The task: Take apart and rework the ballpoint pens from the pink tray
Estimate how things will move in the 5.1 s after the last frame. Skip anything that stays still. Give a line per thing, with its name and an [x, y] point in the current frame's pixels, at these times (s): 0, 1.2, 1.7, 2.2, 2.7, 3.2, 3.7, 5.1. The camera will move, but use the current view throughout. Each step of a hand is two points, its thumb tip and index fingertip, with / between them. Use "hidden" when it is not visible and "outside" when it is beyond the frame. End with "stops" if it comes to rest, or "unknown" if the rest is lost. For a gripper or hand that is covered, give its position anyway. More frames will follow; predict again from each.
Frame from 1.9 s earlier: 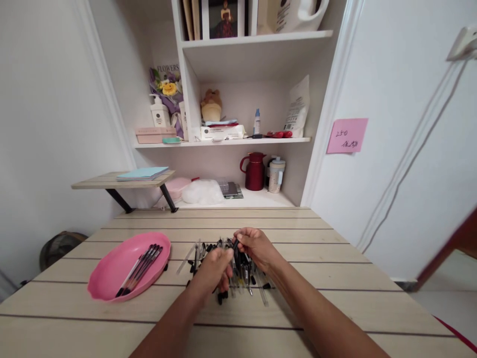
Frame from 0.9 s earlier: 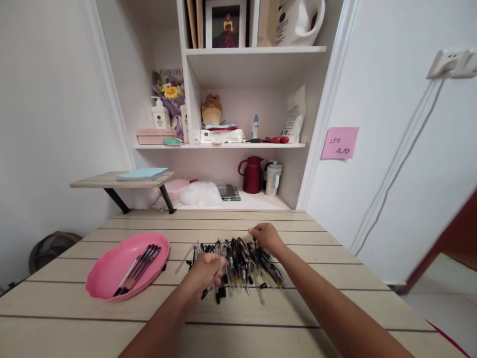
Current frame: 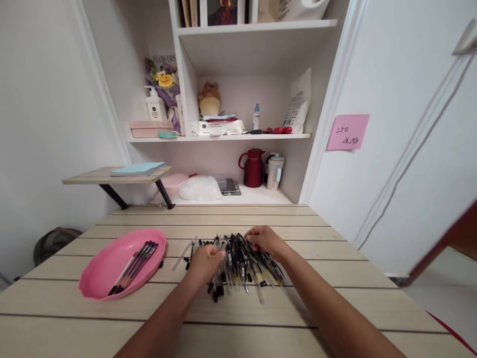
clear ballpoint pen with black ends: [127, 266] [134, 253] [225, 254] [217, 274] [222, 277] [226, 274] [228, 271] [227, 269]
black pen cap: hidden hidden [238, 239] [253, 232] hidden hidden hidden hidden
left hand: [225, 253]/[222, 263] [136, 253]/[129, 260] [233, 259]/[226, 263] [227, 259]/[229, 265] [235, 259]/[232, 266] [237, 257]/[235, 265] stops
right hand: [248, 236]/[248, 239] [251, 237]/[251, 242] [229, 242]/[230, 247] [248, 237]/[251, 239] [247, 234]/[251, 247] [235, 243]/[237, 248] [240, 238]/[237, 241] [245, 239]/[252, 249]

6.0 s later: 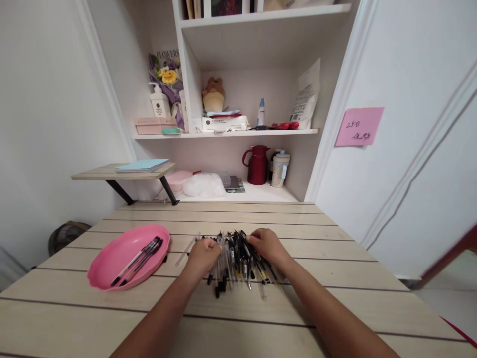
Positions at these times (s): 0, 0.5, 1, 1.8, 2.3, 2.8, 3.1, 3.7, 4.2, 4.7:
clear ballpoint pen with black ends: [135, 262] [135, 262] [142, 252] [215, 262] [204, 275] [219, 278] [221, 273] [221, 268] [223, 268] [223, 277]
left hand: [222, 248]/[218, 254] [199, 239]/[200, 239] [141, 258]/[139, 264] [225, 254]/[228, 263] [214, 263]/[214, 269] [233, 262]/[227, 267] [229, 257]/[233, 267] [226, 255]/[232, 265] [228, 253]/[233, 263] [231, 257]/[237, 269]
right hand: [248, 238]/[250, 243] [261, 232]/[256, 236] [253, 236]/[251, 240] [232, 242]/[228, 241] [240, 243]/[245, 242] [233, 239]/[236, 247] [235, 240]/[237, 244] [238, 235]/[235, 239] [240, 232]/[236, 239] [257, 220]/[255, 220]

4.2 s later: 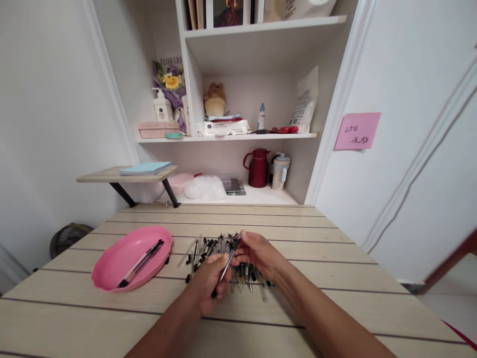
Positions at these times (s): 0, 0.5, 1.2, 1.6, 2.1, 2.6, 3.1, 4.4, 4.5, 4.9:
clear ballpoint pen with black ends: [226, 268] [226, 277] [217, 273] [228, 270] [201, 260] hidden hidden hidden hidden hidden
clear ballpoint pen with black ends: [141, 264] [141, 264] [141, 264] [141, 264] [141, 264] [143, 256] [145, 250] [224, 286] [228, 282] [235, 273]
thin black ink refill: hidden [246, 244] [262, 253] hidden hidden hidden hidden hidden hidden hidden
left hand: [230, 254]/[235, 264] [233, 259]/[238, 270] [226, 258]/[229, 266] [240, 256]/[237, 263] [210, 248]/[208, 255] [180, 239]/[180, 238] [146, 251]/[142, 256] [238, 264]/[234, 273] [241, 265]/[235, 273] [238, 257]/[243, 268]
right hand: [242, 233]/[238, 241] [258, 222]/[257, 222] [258, 241]/[262, 244] [238, 244]/[240, 245] [258, 234]/[261, 237] [262, 235]/[260, 240] [258, 237]/[257, 242] [250, 234]/[256, 242] [242, 238]/[247, 248] [245, 233]/[241, 240]

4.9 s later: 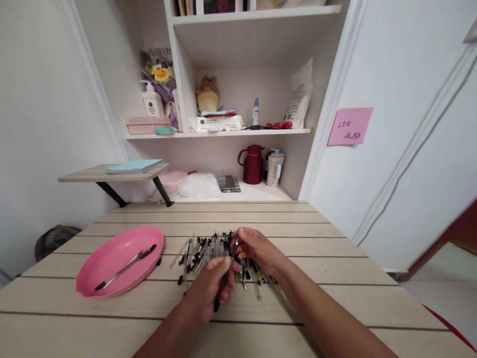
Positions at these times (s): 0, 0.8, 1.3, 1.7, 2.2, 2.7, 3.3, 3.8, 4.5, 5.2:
clear ballpoint pen with black ends: [227, 275] [221, 276] [220, 272] [218, 287] [220, 285] [218, 284] [219, 285] [220, 280] [209, 267] [179, 262]
thin black ink refill: hidden hidden hidden [266, 221] [260, 252] hidden hidden hidden hidden hidden
left hand: [231, 257]/[237, 268] [228, 256]/[234, 267] [225, 256]/[234, 267] [232, 263]/[239, 280] [229, 261]/[236, 276] [228, 261]/[236, 276] [229, 263]/[237, 273] [232, 263]/[233, 270] [218, 254]/[220, 254] [184, 240]/[186, 237]
right hand: [239, 233]/[234, 239] [233, 239]/[231, 243] [233, 238]/[230, 235] [275, 208]/[276, 208] [255, 244]/[258, 247] [258, 242]/[259, 246] [256, 238]/[258, 241] [232, 245]/[236, 251] [251, 235]/[254, 236] [250, 238]/[251, 243]

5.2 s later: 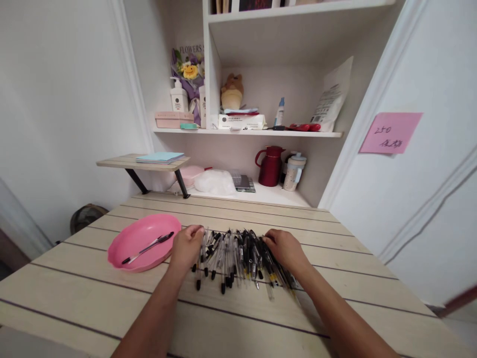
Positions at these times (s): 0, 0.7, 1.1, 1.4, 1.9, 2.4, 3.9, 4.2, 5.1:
clear ballpoint pen with black ends: [148, 248] [152, 238] [231, 262] [236, 265] [232, 282] [238, 283] [238, 268] [238, 262] [237, 276]
black pen cap: [166, 237] [166, 229] [241, 250] [250, 243] [267, 237] hidden hidden hidden hidden
left hand: [202, 230]/[202, 228] [151, 241]/[150, 243] [239, 268]/[234, 266] [237, 270]/[236, 277] [235, 274]/[235, 281] [245, 269]/[244, 277] [241, 254]/[246, 267] [245, 257]/[238, 263] [241, 262]/[246, 275]
right hand: [265, 238]/[266, 243] [263, 238]/[263, 244] [247, 235]/[242, 241] [261, 225]/[255, 229] [264, 237]/[267, 241] [267, 229]/[268, 242] [252, 235]/[244, 234] [247, 235]/[245, 239] [273, 219]/[281, 224]

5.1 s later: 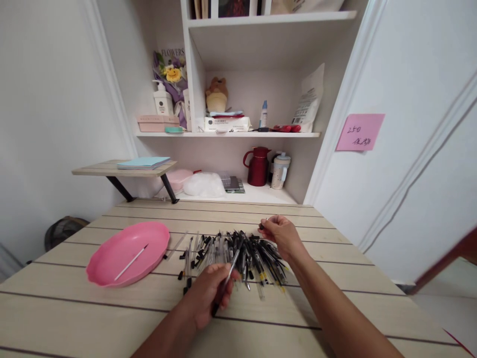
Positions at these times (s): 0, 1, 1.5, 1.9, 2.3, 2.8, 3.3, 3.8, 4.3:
clear ballpoint pen with black ends: [226, 280] [232, 297] [221, 279] [202, 260] hidden hidden hidden hidden hidden
thin black ink refill: hidden [272, 232] [262, 243] hidden hidden hidden hidden hidden hidden
left hand: [230, 265]/[237, 278] [240, 280]/[244, 292] [232, 266]/[231, 274] [209, 247]/[207, 248] [206, 246]/[205, 250] [201, 242]/[204, 243] [198, 243]/[199, 248] [194, 256]/[185, 240] [197, 253]/[186, 240]
right hand: [260, 219]/[268, 223] [279, 221]/[284, 222] [265, 237]/[265, 237] [262, 240]/[265, 242] [266, 237]/[268, 243] [272, 233]/[272, 241] [281, 258]/[288, 272] [288, 256]/[285, 245] [275, 258]/[275, 244]

